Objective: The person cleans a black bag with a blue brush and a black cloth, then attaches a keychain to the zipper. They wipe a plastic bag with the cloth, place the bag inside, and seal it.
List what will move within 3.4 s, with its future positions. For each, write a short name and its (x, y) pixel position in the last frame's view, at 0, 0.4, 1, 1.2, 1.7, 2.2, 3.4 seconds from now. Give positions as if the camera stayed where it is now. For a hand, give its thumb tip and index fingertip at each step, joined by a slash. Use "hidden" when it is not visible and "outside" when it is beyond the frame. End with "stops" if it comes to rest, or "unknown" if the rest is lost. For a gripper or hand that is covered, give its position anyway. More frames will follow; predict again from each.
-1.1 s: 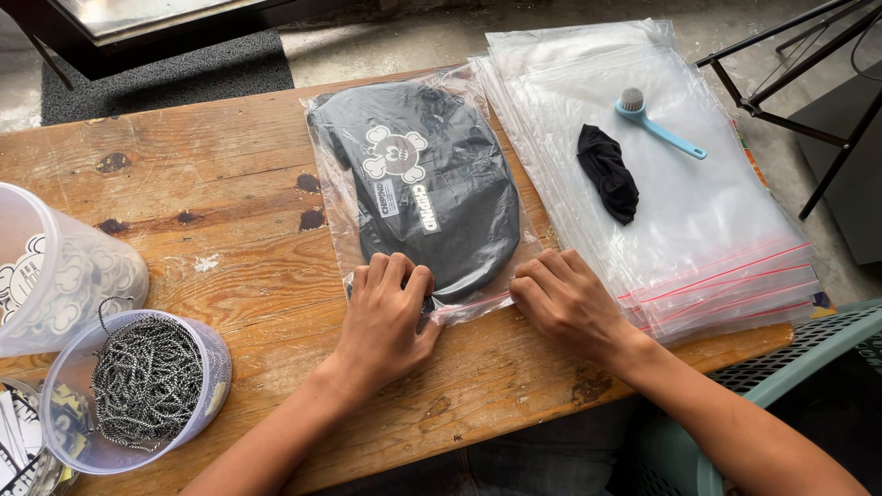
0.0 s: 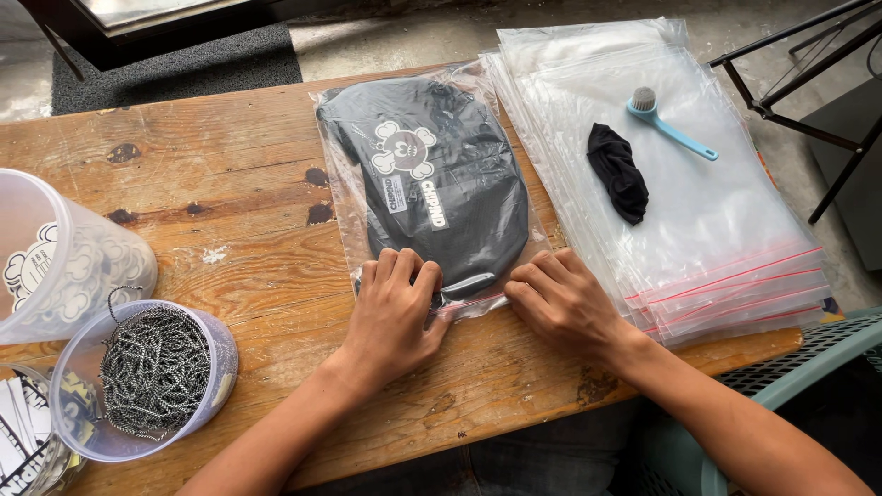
right hand: (510, 285)/(509, 290) (502, 290)/(505, 295) (498, 289)/(508, 293) (502, 288)/(508, 292) (495, 294)/(500, 295) (493, 292)/(497, 295) (490, 295)/(487, 297)

